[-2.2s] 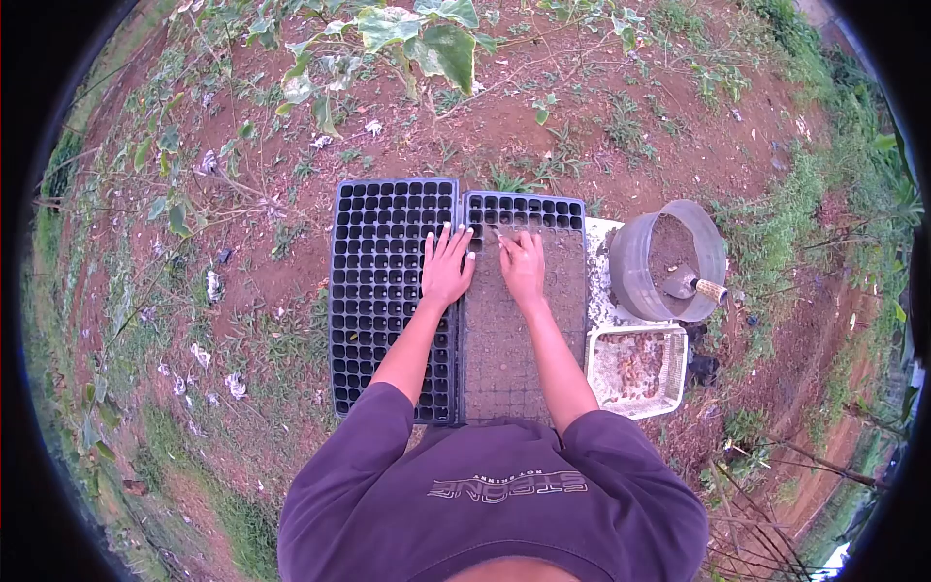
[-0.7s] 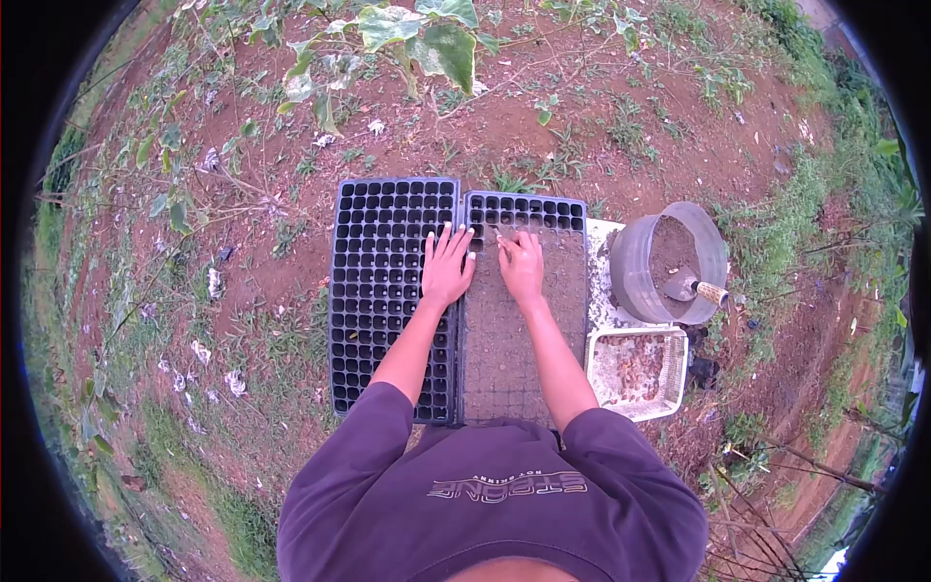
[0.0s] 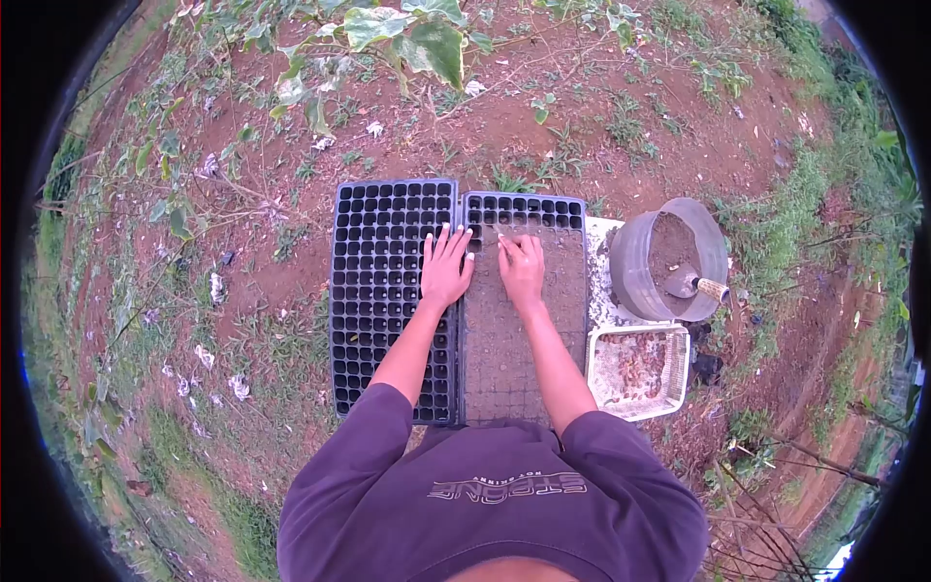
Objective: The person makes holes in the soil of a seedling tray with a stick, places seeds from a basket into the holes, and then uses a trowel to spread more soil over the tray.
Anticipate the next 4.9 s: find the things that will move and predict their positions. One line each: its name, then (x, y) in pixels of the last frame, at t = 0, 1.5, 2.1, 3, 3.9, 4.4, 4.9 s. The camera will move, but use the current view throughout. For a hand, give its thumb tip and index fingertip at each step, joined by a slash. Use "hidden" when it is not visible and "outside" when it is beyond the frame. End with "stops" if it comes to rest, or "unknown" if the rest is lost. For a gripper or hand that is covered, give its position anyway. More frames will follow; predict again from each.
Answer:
thin dark stick: (502, 239) (626, 367) (623, 368) hidden (605, 374) stops
right hand: (501, 248)/(502, 240) (625, 374)/(626, 362) (619, 377)/(620, 361) (675, 372)/(678, 365) (658, 366)/(654, 358) (655, 367)/(651, 360) (653, 373)/(651, 368)

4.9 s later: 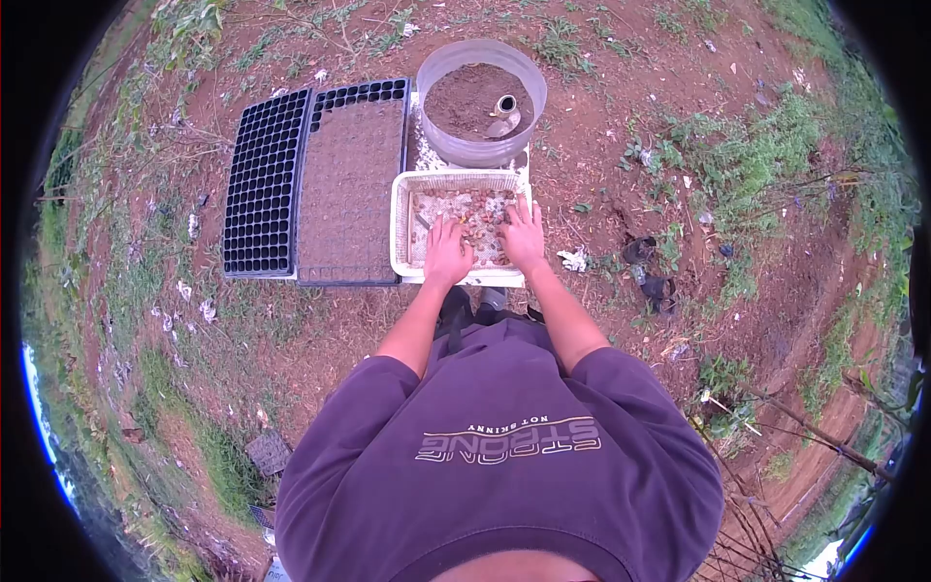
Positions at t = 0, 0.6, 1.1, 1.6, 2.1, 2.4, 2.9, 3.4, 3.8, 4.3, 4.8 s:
small pale seed: hidden hidden hidden (499, 225) (459, 228) (396, 236) (341, 234) (322, 175) (341, 134) (333, 119) (328, 111)
right hand: (500, 237)/(500, 232) (499, 237)/(499, 231) (498, 236)/(498, 231) (499, 230)/(505, 226) (458, 234)/(462, 221) (398, 240)/(402, 225) (342, 240)/(343, 231) (323, 180)/(325, 172) (342, 137)/(343, 131) (332, 122)/(336, 118) (328, 113)/(332, 109)

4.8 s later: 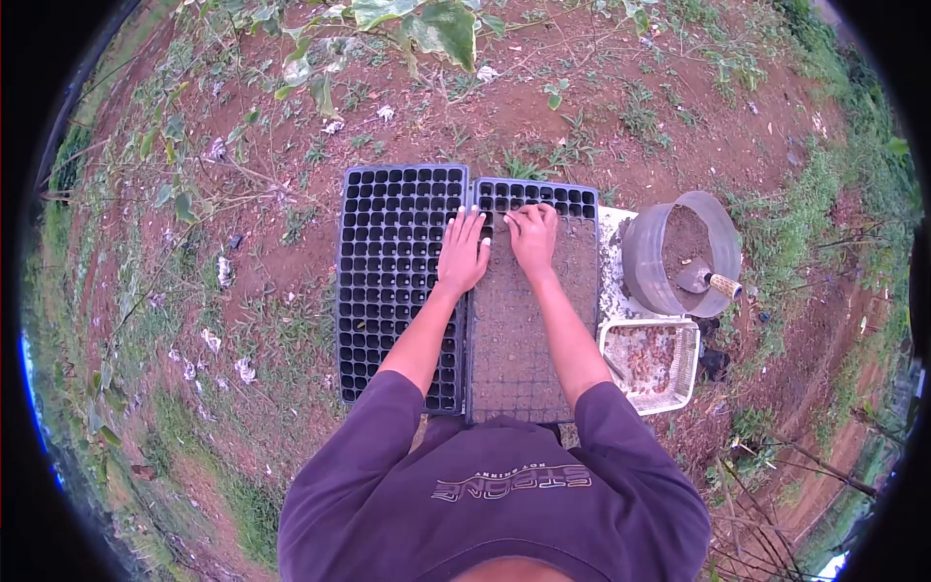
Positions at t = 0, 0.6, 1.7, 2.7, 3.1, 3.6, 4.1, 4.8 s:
thin dark stick: (612, 367) (612, 367) (612, 367) (612, 367) (612, 367) (612, 367) (619, 362) (588, 336)
right hand: (507, 219)/(511, 214) (514, 237)/(509, 220) (513, 238)/(507, 217) (559, 301)/(557, 290) (615, 342)/(615, 333) (612, 368)/(615, 357) (611, 360)/(614, 354) (586, 337)/(587, 329)

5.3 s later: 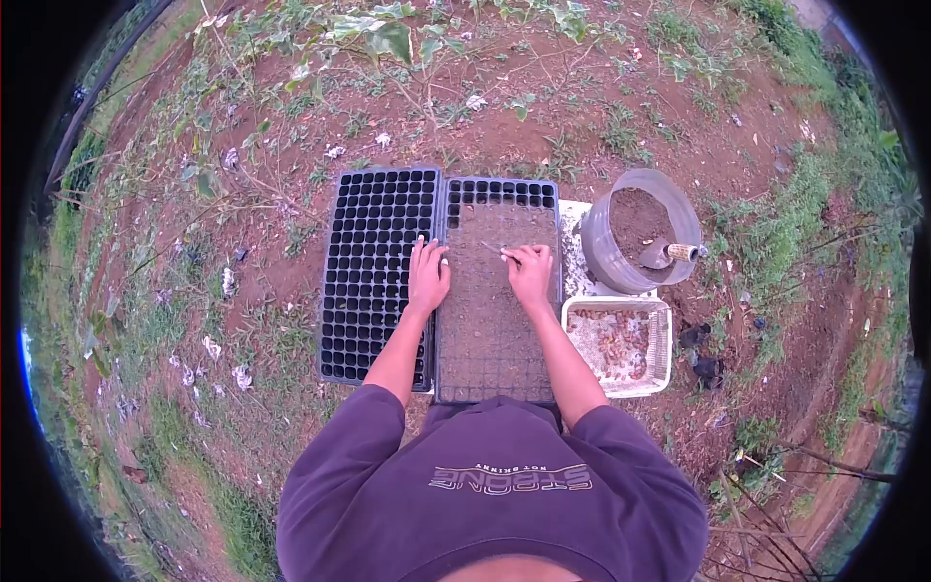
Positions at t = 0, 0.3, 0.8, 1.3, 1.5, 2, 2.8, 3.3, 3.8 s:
thin dark stick: (493, 252) (487, 234) (475, 219) (472, 219) (473, 212) (490, 217) (477, 221) (479, 223) (498, 255)
left hand: (444, 263)/(445, 248) (451, 242)/(448, 221) (455, 239)/(446, 214) unknown
right hand: (505, 258)/(505, 251) (497, 239)/(494, 233) (489, 221)/(485, 217) (486, 218)/(483, 215) (485, 214)/(482, 212) (491, 224)/(495, 218) (477, 227)/(481, 221) (480, 230)/(483, 222) (498, 264)/(501, 253)

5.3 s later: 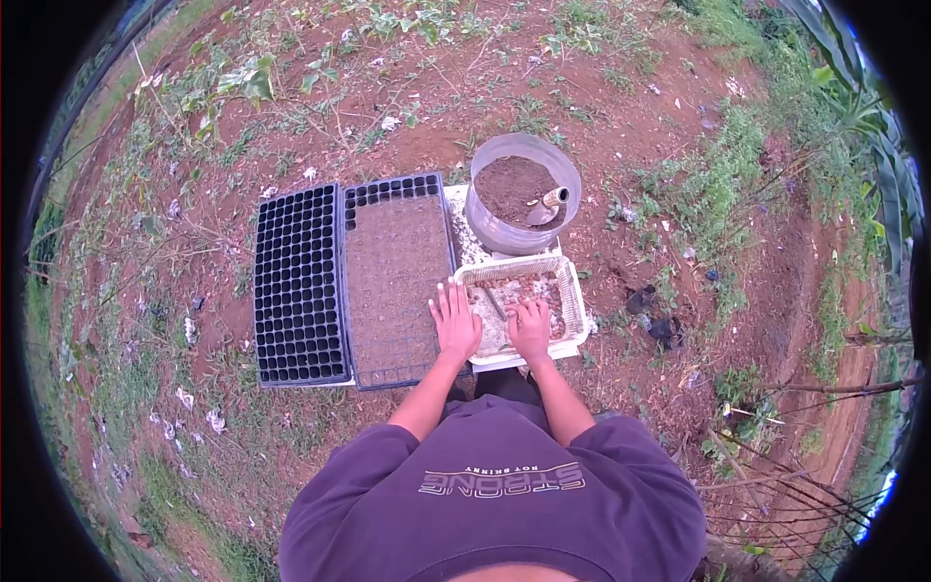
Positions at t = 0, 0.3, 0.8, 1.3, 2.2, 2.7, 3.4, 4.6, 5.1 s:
metal trowel with patterned handle: (547, 207) (547, 207) (550, 206) (554, 205) (547, 184) (551, 155) (555, 202) (534, 207) (536, 182)
left hand: (474, 314)/(456, 284) (473, 304)/(455, 277) (501, 185)/(486, 155) (499, 187)/(476, 151) unknown
right hand: (513, 315)/(512, 307) (519, 303)/(518, 294) (541, 192)/(555, 171) (554, 197)/(565, 190) (550, 183)/(555, 176) (559, 167)/(564, 161) (556, 205)/(562, 201) (543, 211)/(545, 199) (548, 189)/(554, 182)

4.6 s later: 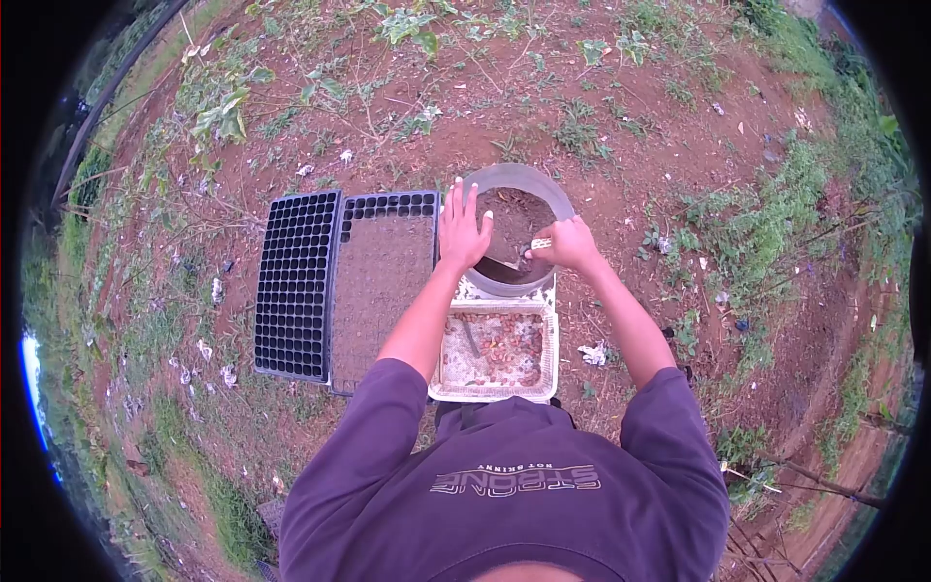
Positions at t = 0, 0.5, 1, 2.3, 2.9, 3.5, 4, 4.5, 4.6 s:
metal trowel with patterned handle: (522, 252) (527, 225) (540, 223) (537, 246) (530, 253) (540, 245) (538, 244) (542, 237) (544, 219)
right hand: (530, 259)/(538, 243) (539, 235)/(552, 225) (555, 230)/(566, 215) (561, 248)/(550, 245) (555, 252)/(541, 246) (566, 256)/(556, 242) (566, 259)/(559, 241) (568, 253)/(557, 242) (571, 244)/(559, 231)

